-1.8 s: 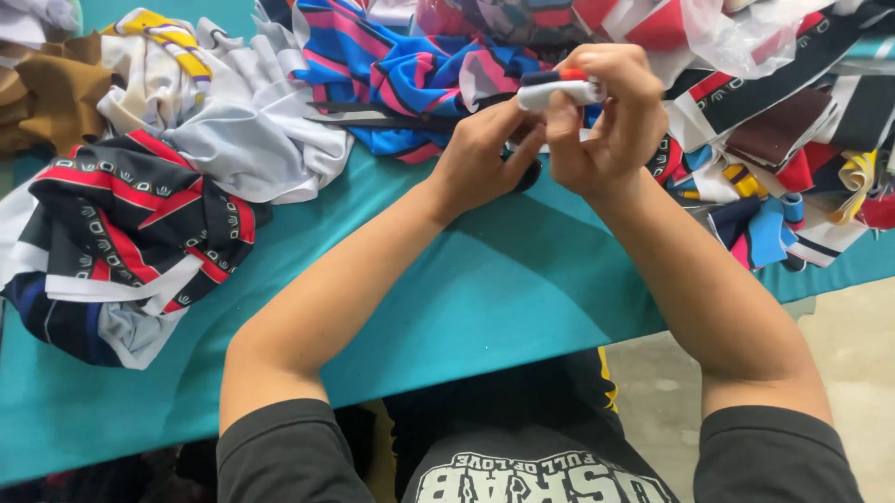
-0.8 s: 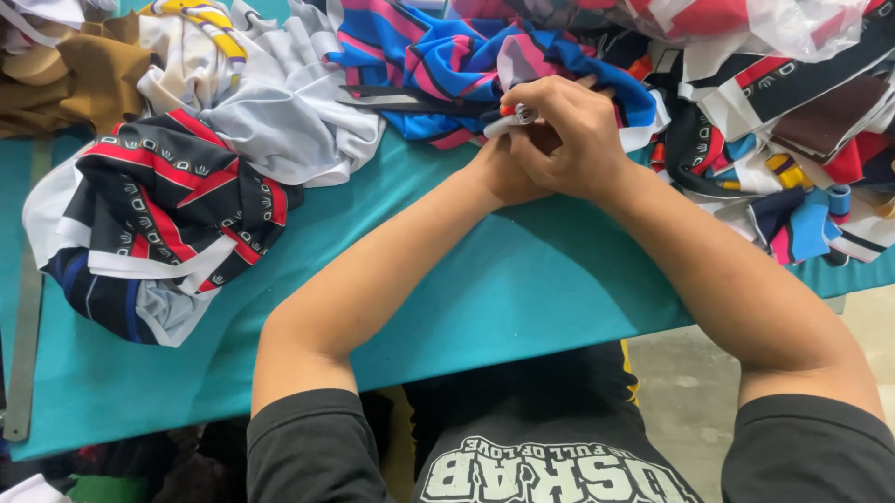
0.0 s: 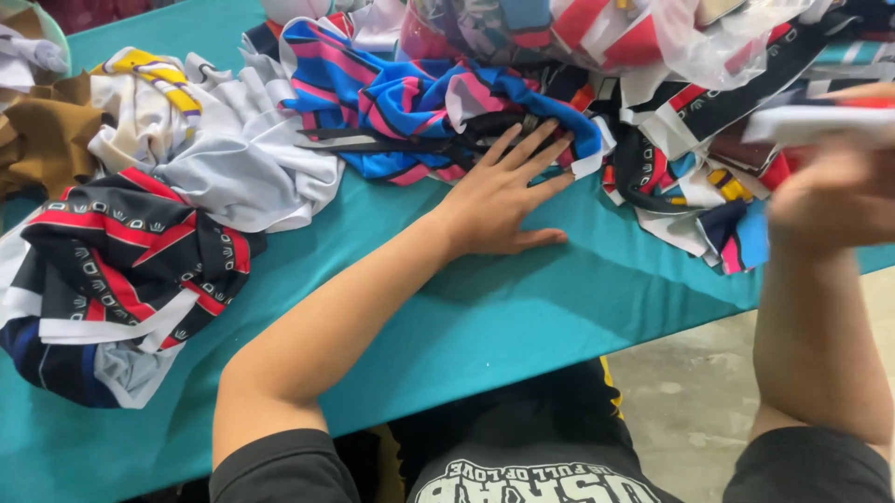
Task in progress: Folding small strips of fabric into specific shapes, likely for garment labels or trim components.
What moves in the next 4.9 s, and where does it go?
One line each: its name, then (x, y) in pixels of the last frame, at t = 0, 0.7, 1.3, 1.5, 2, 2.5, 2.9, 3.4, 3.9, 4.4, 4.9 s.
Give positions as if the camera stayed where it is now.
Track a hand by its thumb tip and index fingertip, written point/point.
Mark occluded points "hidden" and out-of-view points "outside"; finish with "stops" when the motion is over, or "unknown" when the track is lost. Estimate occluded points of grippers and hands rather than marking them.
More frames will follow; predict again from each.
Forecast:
navy fabric strip with orange and red stripes: hidden hidden (583, 96) (583, 96) (583, 96) (575, 147) (567, 173) (458, 213) (382, 243) (377, 246) (386, 255)
left hand: (566, 240)/(572, 176) (570, 236)/(573, 174) (549, 181)/(579, 118) (560, 178)/(564, 147) (551, 174)/(547, 158) (563, 175)/(557, 105) (550, 180)/(540, 170) (445, 215)/(431, 220) (398, 234)/(393, 219) (392, 238)/(389, 225) (405, 249)/(400, 239)
right hand: (866, 144)/(838, 115) (640, 206)/(629, 191) (599, 144)/(609, 141) (603, 140)/(613, 138) (569, 153)/(567, 123) (583, 173)/(592, 173) (560, 187)/(566, 140) (563, 163)/(572, 144) (554, 219)/(561, 163) (498, 220)/(471, 186) (433, 184)/(466, 233)

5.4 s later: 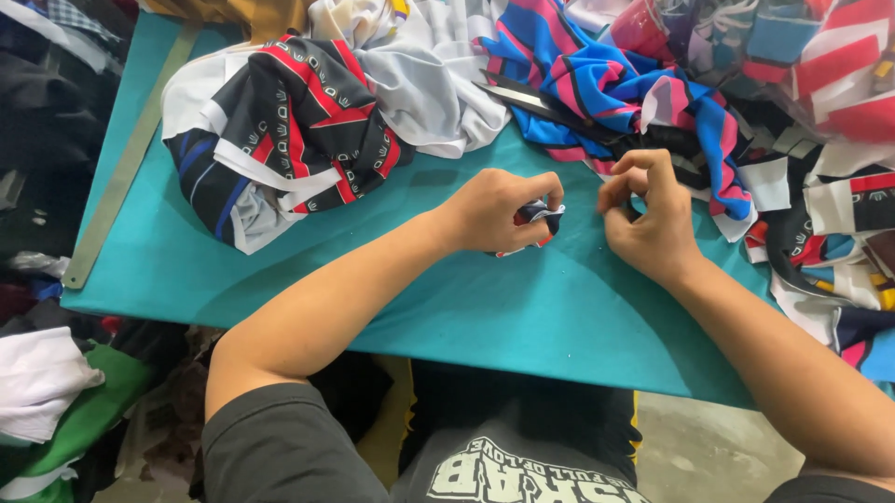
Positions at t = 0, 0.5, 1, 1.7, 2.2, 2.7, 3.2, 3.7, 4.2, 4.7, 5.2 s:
navy fabric strip with orange and red stripes: (538, 219) (536, 218) (535, 216) (537, 213) (536, 216) (547, 209) (614, 179) (563, 233) (548, 231) (552, 235) (557, 236)
left hand: (541, 222)/(551, 209) (539, 217)/(548, 204) (538, 217)/(547, 204) (541, 216)/(550, 200) (539, 215)/(547, 201) (556, 212)/(557, 195) (549, 200)/(558, 181) (552, 203)/(572, 197) (554, 187)/(563, 186) (557, 192)/(568, 194) (543, 188)/(559, 191)
right hand: (623, 206)/(617, 172) (605, 224)/(576, 220) (618, 207)/(584, 176) (619, 201)/(587, 199) (602, 204)/(568, 194) (575, 212)/(565, 197) (701, 155)/(678, 142) (609, 244)/(565, 241) (561, 228)/(561, 225) (557, 223)/(564, 231) (562, 251)/(577, 245)

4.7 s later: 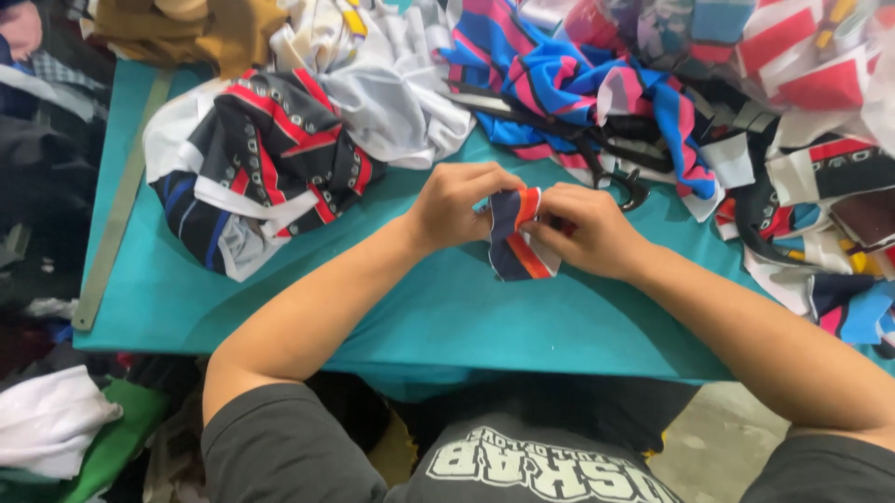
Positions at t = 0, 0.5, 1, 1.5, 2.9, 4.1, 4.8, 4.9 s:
navy fabric strip with orange and red stripes: (519, 232) (525, 233) (556, 177) (559, 180) (502, 184) (539, 217) (528, 207) (534, 211)
left hand: (520, 191)/(528, 192) (508, 187)/(522, 189) (511, 176)/(530, 152) (541, 205)/(515, 142) (456, 122)/(487, 147) (513, 204)/(522, 138) (521, 188)/(518, 183) (519, 207)/(522, 196)
right hand: (524, 220)/(531, 227) (532, 246)/(545, 239) (588, 165)/(574, 169) (568, 189)/(544, 171) (523, 239)/(503, 220) (539, 240)/(536, 233) (536, 239)/(529, 225) (539, 239)/(535, 219)

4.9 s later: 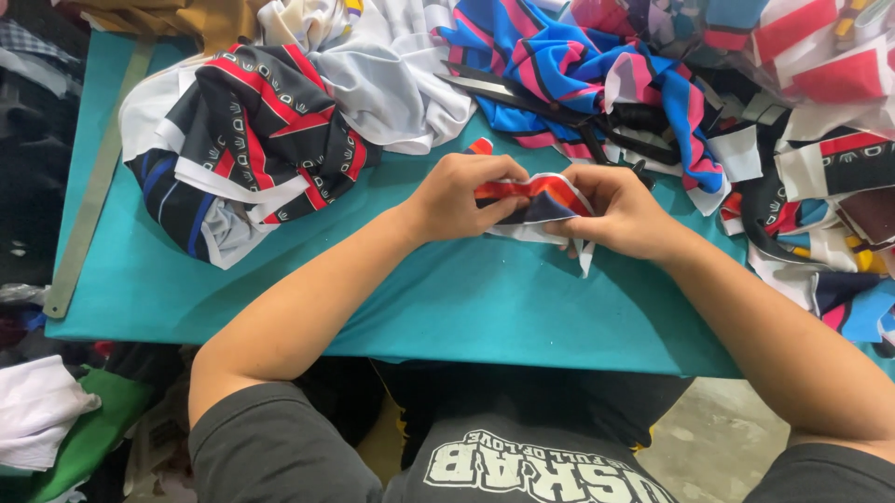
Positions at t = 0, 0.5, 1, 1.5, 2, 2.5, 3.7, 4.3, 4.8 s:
navy fabric strip with orange and red stripes: (537, 201) (537, 219) (536, 212) (525, 219) (535, 182) (543, 215) (524, 213) stops
left hand: (521, 197)/(525, 185) (511, 188)/(521, 180) (509, 189)/(517, 185) (509, 193)/(519, 195) (491, 155)/(499, 150) (522, 196)/(537, 195) (534, 204)/(535, 211) (533, 211)/(531, 211) (529, 211)/(523, 213)
right hand: (542, 231)/(538, 210) (551, 200)/(535, 202) (557, 217)/(540, 226) (535, 224)/(516, 226) (568, 169)/(563, 185) (546, 183)/(545, 196) (550, 201)/(557, 166) (640, 178)/(639, 158) (608, 203)/(659, 187)

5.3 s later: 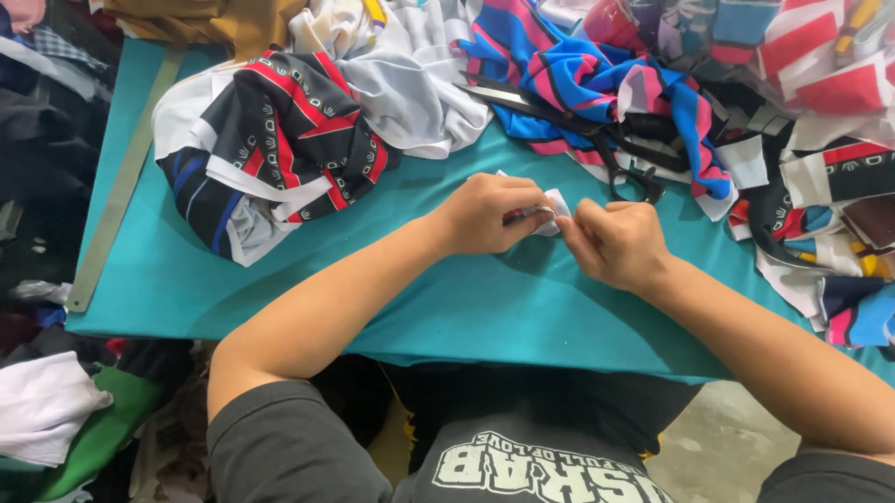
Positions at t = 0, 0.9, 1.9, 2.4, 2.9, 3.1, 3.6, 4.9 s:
navy fabric strip with orange and red stripes: (540, 214) (543, 210) (545, 209) (542, 208) (542, 209) (543, 208) (547, 206) (570, 175)
left hand: (548, 214)/(542, 216) (552, 219)/(552, 221) (544, 208)/(550, 215) (544, 209)/(547, 217) (542, 211)/(550, 212) (544, 208)/(549, 215) (546, 210)/(554, 218) (550, 206)/(566, 210)
right hand: (567, 215)/(595, 247) (594, 215)/(552, 161) (590, 206)/(569, 178) (594, 226)/(566, 209) (608, 201)/(592, 196) (610, 159)/(577, 147) (577, 190)/(619, 227) (589, 159)/(604, 156)

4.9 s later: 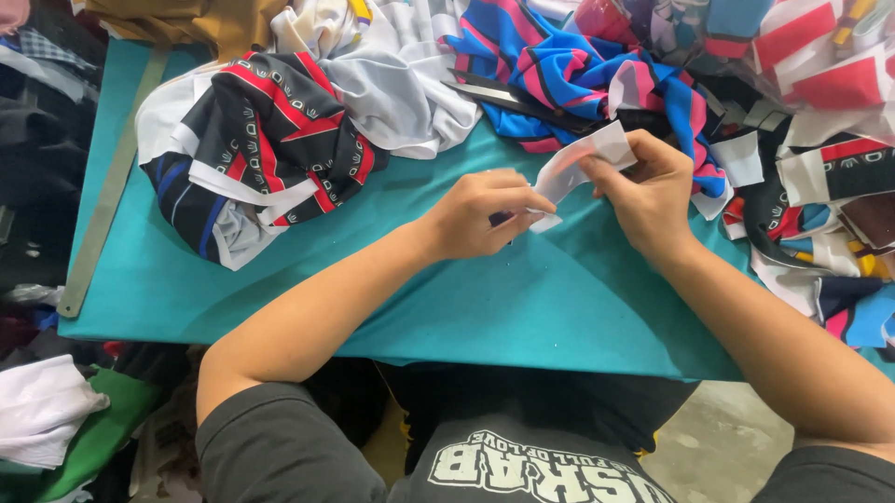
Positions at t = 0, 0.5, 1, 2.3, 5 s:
navy fabric strip with orange and red stripes: (559, 175) (538, 201) (528, 200) (526, 209) (524, 104)
left hand: (538, 207)/(555, 211) (538, 198)/(547, 190) (533, 185)/(515, 188) (543, 195)/(553, 186) outside
right hand: (580, 157)/(596, 154) (547, 191)/(547, 190) (547, 195)/(537, 191) (540, 200)/(535, 200) (589, 178)/(590, 173)

